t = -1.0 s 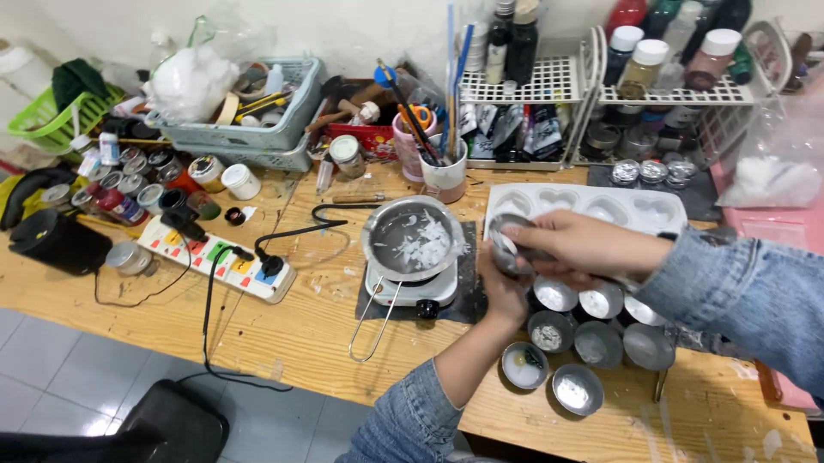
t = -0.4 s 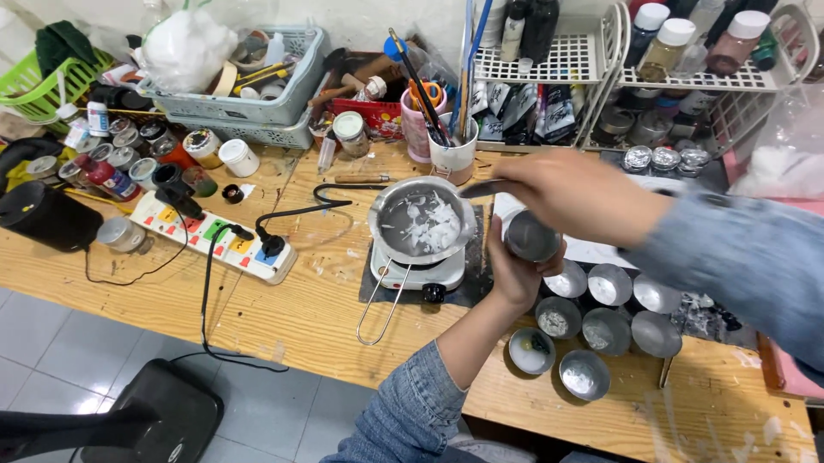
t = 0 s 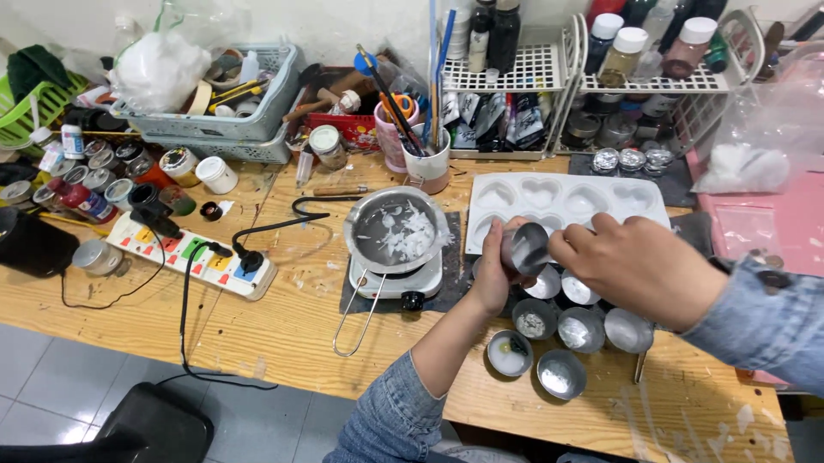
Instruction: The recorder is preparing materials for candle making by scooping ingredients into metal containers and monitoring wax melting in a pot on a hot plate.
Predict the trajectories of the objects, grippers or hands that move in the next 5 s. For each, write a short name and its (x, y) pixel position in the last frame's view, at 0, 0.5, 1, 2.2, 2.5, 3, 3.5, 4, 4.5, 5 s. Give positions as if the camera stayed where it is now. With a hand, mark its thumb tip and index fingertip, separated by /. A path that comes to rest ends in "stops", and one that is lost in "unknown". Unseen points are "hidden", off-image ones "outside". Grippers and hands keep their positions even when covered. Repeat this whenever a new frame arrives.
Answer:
small round metal cup: (527, 248) (529, 263) (535, 268) (516, 251) (523, 252) (545, 253) (505, 252) (513, 261) (510, 249) (517, 259)
metal spoon: (541, 255) (539, 268) hidden (438, 195) (523, 213) (553, 241) (512, 241) (519, 247) (517, 241) (527, 244)
left hand: (492, 219)/(533, 239) (511, 230)/(541, 258) (521, 240)/(535, 256) (485, 221)/(534, 240) (491, 231)/(531, 228) (515, 233)/(545, 224) (476, 235)/(508, 236) (490, 239)/(519, 247) (488, 224)/(514, 237) (501, 233)/(522, 247)
right hand: (591, 262)/(572, 241) (577, 266)/(577, 258) (567, 286)/(560, 280) (436, 211)/(445, 191) (544, 228)/(539, 205) (600, 258)/(576, 230) (547, 256)/(548, 243) (552, 257)/(553, 250) (549, 254)/(550, 246) (560, 248)/(553, 241)

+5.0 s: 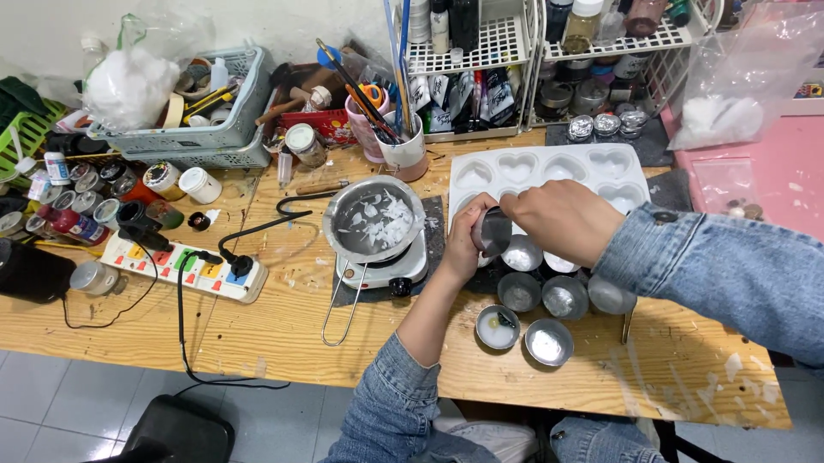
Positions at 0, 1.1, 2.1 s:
metal spoon: (497, 215) (505, 221) (488, 231)
right hand: (530, 215)/(522, 209) (519, 222)/(527, 218) (518, 243)/(517, 239)

